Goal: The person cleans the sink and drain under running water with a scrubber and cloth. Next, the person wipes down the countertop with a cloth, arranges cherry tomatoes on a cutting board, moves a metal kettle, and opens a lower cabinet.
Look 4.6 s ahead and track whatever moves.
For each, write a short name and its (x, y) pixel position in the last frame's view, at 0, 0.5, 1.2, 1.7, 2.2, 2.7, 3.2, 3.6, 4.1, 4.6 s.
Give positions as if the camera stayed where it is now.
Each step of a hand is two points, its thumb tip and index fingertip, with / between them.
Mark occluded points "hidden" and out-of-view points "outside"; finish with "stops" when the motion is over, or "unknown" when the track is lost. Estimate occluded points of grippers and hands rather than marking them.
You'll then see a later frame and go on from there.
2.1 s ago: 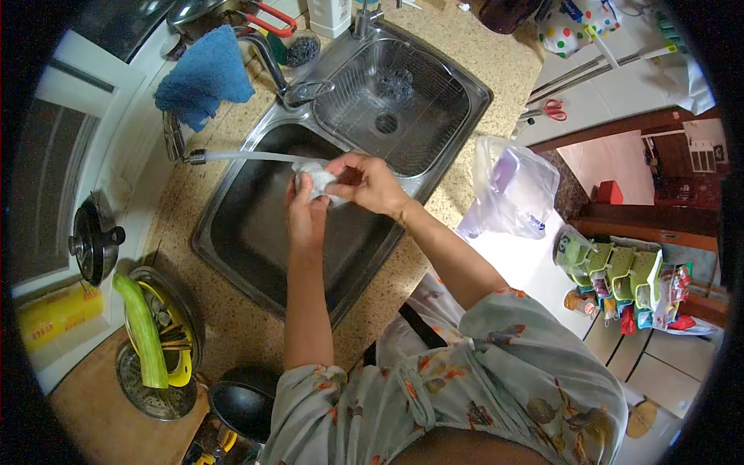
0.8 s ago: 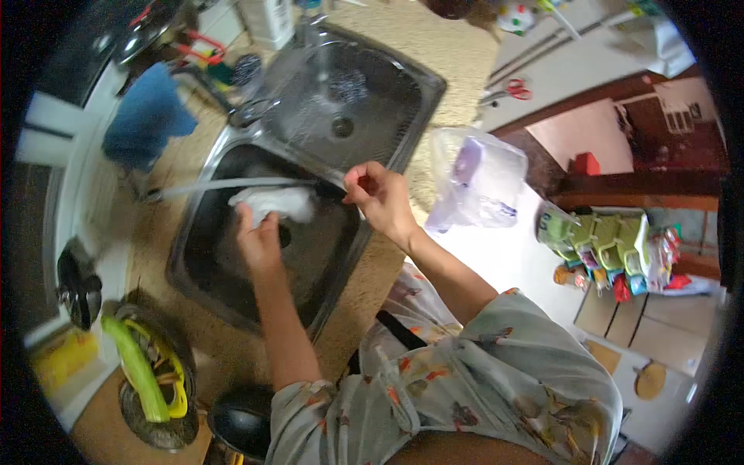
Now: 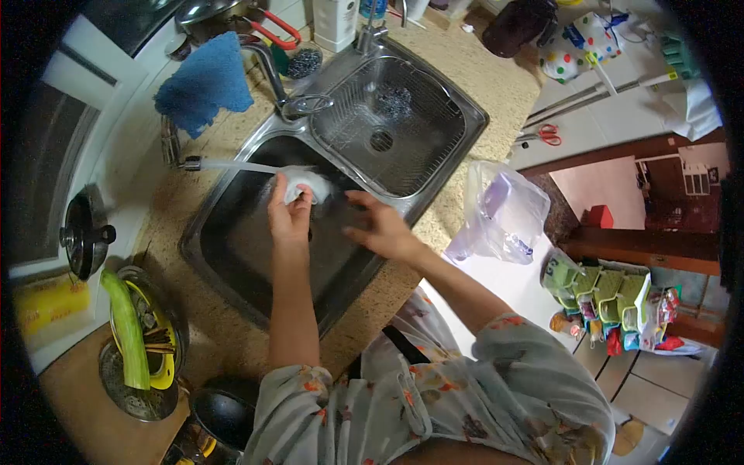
white cleaning cloth: (303, 185) (287, 191) (311, 200) (299, 193) (300, 201) (290, 187) (283, 166) (293, 207) (293, 203) (302, 183)
left hand: (276, 176)/(281, 174) (235, 192)/(241, 193) (289, 180)/(311, 167) (281, 192)/(299, 182) (283, 194)/(293, 188) (258, 172)/(271, 170) (265, 192)/(269, 190) (293, 197)/(303, 188) (272, 204)/(288, 194) (270, 204)/(281, 194)
right hand: (353, 229)/(353, 192) (320, 175)/(306, 175) (311, 220)/(317, 208) (287, 189)/(282, 179) (301, 179)/(299, 176) (302, 174)/(302, 161) (288, 148)/(291, 145) (296, 217)/(300, 195) (279, 191)/(283, 184) (310, 148)/(314, 146)

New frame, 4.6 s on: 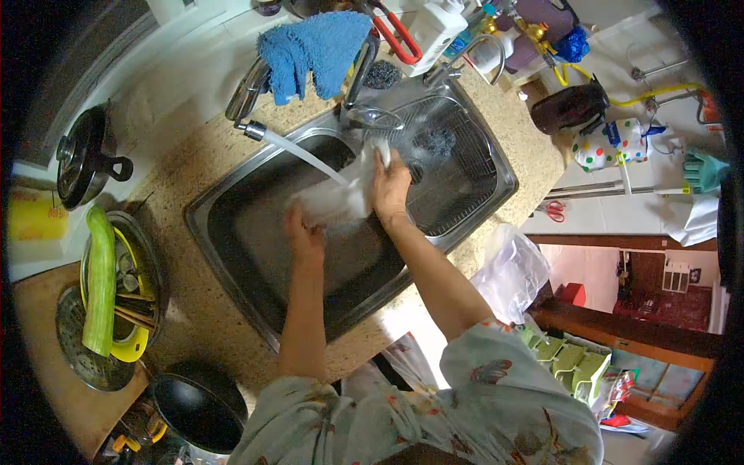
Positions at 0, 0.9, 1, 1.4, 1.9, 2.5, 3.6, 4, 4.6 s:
white cleaning cloth: (343, 192) (340, 215) (342, 212) (356, 216) (346, 205) hidden (354, 208) (348, 225) (345, 210)
left hand: (302, 202)/(313, 195) (317, 195)/(332, 192) (319, 196)/(330, 190) (331, 202)/(346, 196) (348, 194)/(340, 185) (393, 261)/(390, 249) (338, 212)/(369, 208) (354, 189)/(344, 185) (333, 206)/(360, 192)
right hand: (365, 162)/(366, 160) (335, 183)/(334, 171) (351, 176)/(350, 171) (385, 172)/(358, 167) (346, 203)/(355, 192) (357, 241)/(347, 238) (354, 173)/(331, 175) (314, 188)/(318, 181) (358, 176)/(337, 181)

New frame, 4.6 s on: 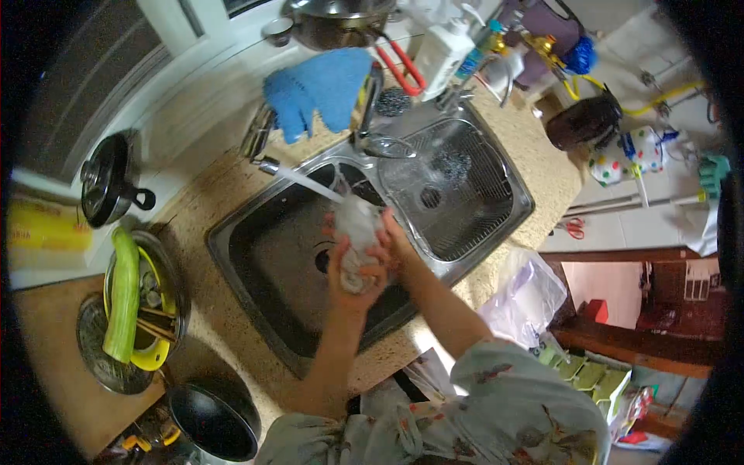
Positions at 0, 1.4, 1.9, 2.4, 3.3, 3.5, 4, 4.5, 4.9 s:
white cleaning cloth: (358, 238) (325, 272) (155, 216) (230, 143) (183, 218) (236, 165) (294, 132) (350, 107) (389, 93)
clear dish with yellow sponge and steel scrubber: (388, 101) (388, 101) (388, 101) (388, 101) (388, 101) (388, 101) (393, 97) (430, 113) (455, 126)
left hand: (345, 236)/(372, 222) (345, 283)/(326, 265) (166, 209)/(151, 219) (249, 137)/(218, 145) (191, 215)/(173, 214) (251, 177)/(235, 167) (342, 115)/(342, 101) (293, 161)/(290, 147) (347, 109)/(344, 95)
right hand: (370, 206)/(352, 209) (407, 187)/(403, 153) (397, 186)/(391, 147) (386, 189)/(389, 147) (393, 188)/(389, 149) (386, 187)/(387, 147) (410, 114)/(415, 112) (442, 137)/(445, 125) (470, 153)/(467, 140)

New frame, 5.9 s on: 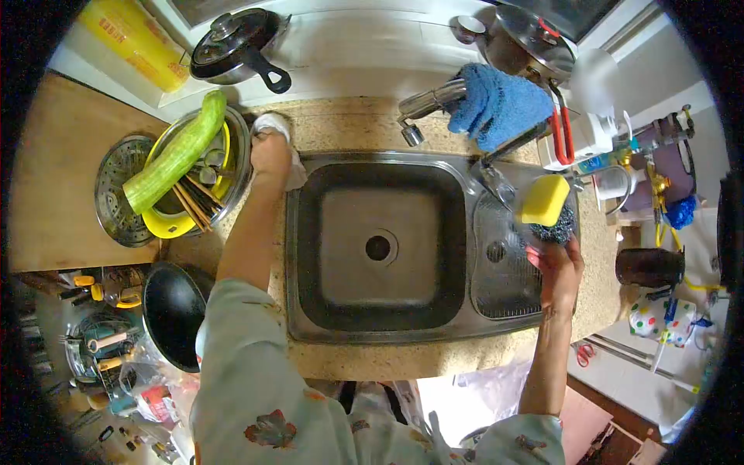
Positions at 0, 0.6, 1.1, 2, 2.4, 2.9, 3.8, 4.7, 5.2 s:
white cleaning cloth: (277, 139) (312, 137) (354, 144) (432, 163) (433, 213) (508, 244) (550, 154) (548, 156) (556, 160)
clear dish with yellow sponge and steel scrubber: (546, 212) (563, 223) (563, 216) (528, 149) (517, 139) stops
white pump bottle: (581, 138) (581, 138) (581, 138) (581, 138) (586, 139) (595, 168) (610, 274) (613, 297) (600, 288)
left hand: (277, 143)/(267, 137) (319, 152)/(304, 133) (446, 146)/(445, 132) (420, 168)/(435, 151) (433, 223)/(433, 195) (511, 253)/(506, 221) (553, 158)/(558, 149) (551, 164)/(546, 153) (551, 159)/(557, 154)
right hand: (555, 243)/(556, 225) (564, 255)/(565, 238) (563, 249)/(562, 237) (533, 172)/(530, 165) (549, 162)/(571, 162) (572, 165)/(601, 165) (587, 290)/(609, 280) (594, 313)/(613, 296) (584, 304)/(607, 289)

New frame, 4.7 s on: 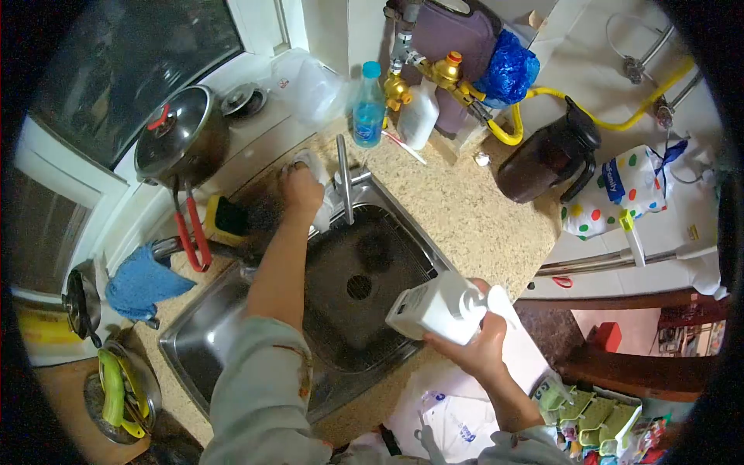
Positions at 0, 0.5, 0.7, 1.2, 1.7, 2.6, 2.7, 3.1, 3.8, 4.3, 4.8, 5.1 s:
white cleaning cloth: (309, 180) (322, 173) (298, 165) (328, 143) (323, 168) (325, 221) (331, 240) (357, 313) (408, 297) (456, 236) (356, 150) (365, 160)
white pump bottle: (439, 308) (417, 307) (415, 314) (454, 287) (457, 286) (345, 297) (311, 237) (277, 154) (286, 157) stops
blue plastic bottle with teal cap: (369, 110) (369, 110) (369, 110) (369, 110) (369, 110) (369, 110) (369, 110) (369, 110) (369, 110) (369, 110) (373, 79) (367, 92)
left hand: (316, 185)/(308, 177) (315, 179)/(319, 166) (297, 169)/(296, 157) (328, 141)/(323, 132) (321, 167)/(330, 158) (335, 234)/(327, 221) (344, 245)/(337, 230) (347, 310)/(347, 298) (400, 297)/(417, 279) (399, 69)/(384, 48) (374, 44)/(372, 34) (371, 49)/(370, 37)
right hand: (430, 338)/(464, 286) (409, 334)/(444, 287) (405, 338)/(446, 292) (444, 307)/(478, 268) (448, 310)/(488, 266) (303, 350)/(343, 278) (263, 294)/(289, 223) (243, 167)/(284, 123) (410, 297)/(427, 262) (445, 244)/(443, 217) (358, 151)/(344, 136) (365, 160)/(351, 144)

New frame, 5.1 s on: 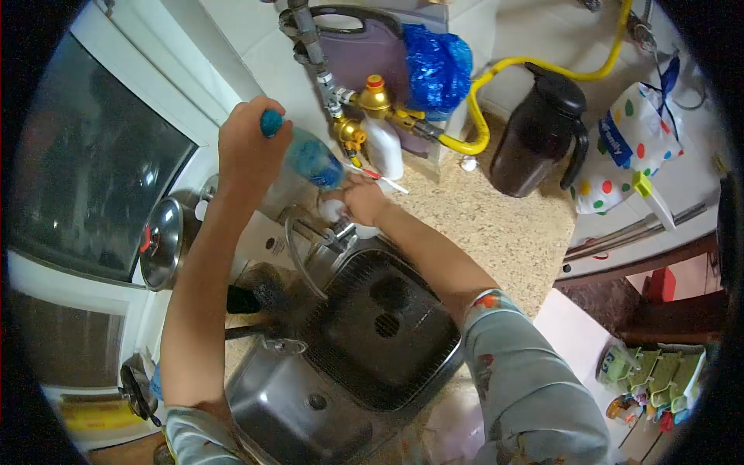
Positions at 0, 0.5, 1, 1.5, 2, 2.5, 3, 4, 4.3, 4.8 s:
white cleaning cloth: (346, 209) (460, 260) (415, 201) (501, 290) (482, 253) (501, 343) (551, 212) (492, 143) (477, 186) (553, 204)
blue plastic bottle with teal cap: (308, 155) (316, 173) stops
dark thermos jug: (537, 134) (537, 134) (537, 134) (537, 134) (537, 134) (537, 134) (527, 126) (464, 230) (468, 228) (480, 232)
left hand: (281, 119)/(275, 109) (303, 141)/(294, 131) (303, 157)/(292, 133) (340, 225)/(335, 193) (465, 430)/(469, 405) (419, 413)/(427, 399) (579, 156)/(565, 148) (484, 252)/(474, 273) (488, 248)/(487, 285) (515, 262)/(511, 287)
right hand: (346, 209)/(327, 198) (452, 268)/(442, 243) (411, 192)/(406, 177) (498, 309)/(493, 278) (473, 261)/(468, 232) (496, 350)/(488, 333) (549, 198)/(556, 185) (485, 140)/(487, 120) (473, 193)/(462, 176) (555, 199)/(564, 186)

